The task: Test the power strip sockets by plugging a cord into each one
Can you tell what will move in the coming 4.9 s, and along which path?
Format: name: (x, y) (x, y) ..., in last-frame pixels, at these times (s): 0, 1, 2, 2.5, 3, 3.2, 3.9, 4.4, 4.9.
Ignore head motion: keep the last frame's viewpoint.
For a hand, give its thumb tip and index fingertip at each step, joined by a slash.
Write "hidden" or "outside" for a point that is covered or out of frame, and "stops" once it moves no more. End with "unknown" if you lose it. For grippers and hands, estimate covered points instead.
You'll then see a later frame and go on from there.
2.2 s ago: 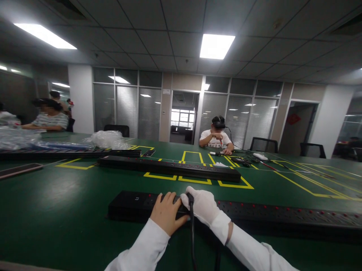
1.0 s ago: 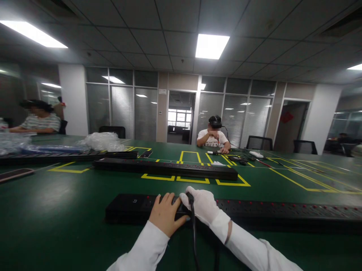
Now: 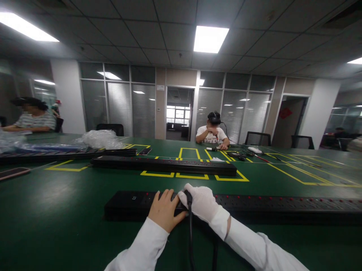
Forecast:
black power plug with cord: (189, 197) (189, 199) (188, 200) (190, 195) (191, 195) (192, 193) (198, 192) (203, 191) (205, 191)
right hand: (182, 193)/(187, 192) (182, 193)/(187, 192) (183, 194)/(187, 193) (184, 190)/(187, 190) (184, 190)/(187, 190) (185, 189)/(188, 190) (190, 188)/(192, 192) (196, 187)/(197, 191) (198, 188)/(200, 191)

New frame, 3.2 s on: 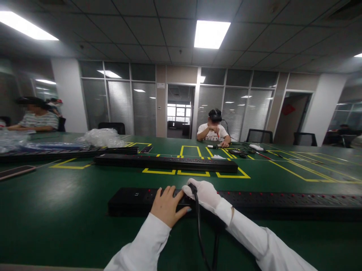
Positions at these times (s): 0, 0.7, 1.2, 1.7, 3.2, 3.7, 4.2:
black power plug with cord: (193, 190) (199, 189) (204, 187) (206, 188) (201, 192) stops
right hand: (186, 185)/(189, 187) (191, 185)/(193, 188) (197, 183)/(198, 187) (199, 184)/(201, 188) (195, 189)/(198, 188) (194, 190)/(197, 189) (193, 190)/(194, 189)

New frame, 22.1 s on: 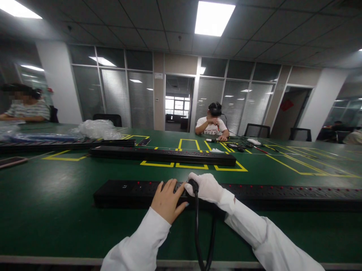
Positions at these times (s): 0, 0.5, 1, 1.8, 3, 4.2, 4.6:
black power plug with cord: (194, 186) (194, 186) (194, 186) (195, 185) (206, 180) (205, 186) (203, 188)
right hand: (188, 184)/(189, 180) (188, 185)/(189, 180) (188, 184)/(189, 181) (188, 184)/(189, 182) (200, 178)/(200, 180) (199, 183)/(200, 183) (198, 184)/(200, 184)

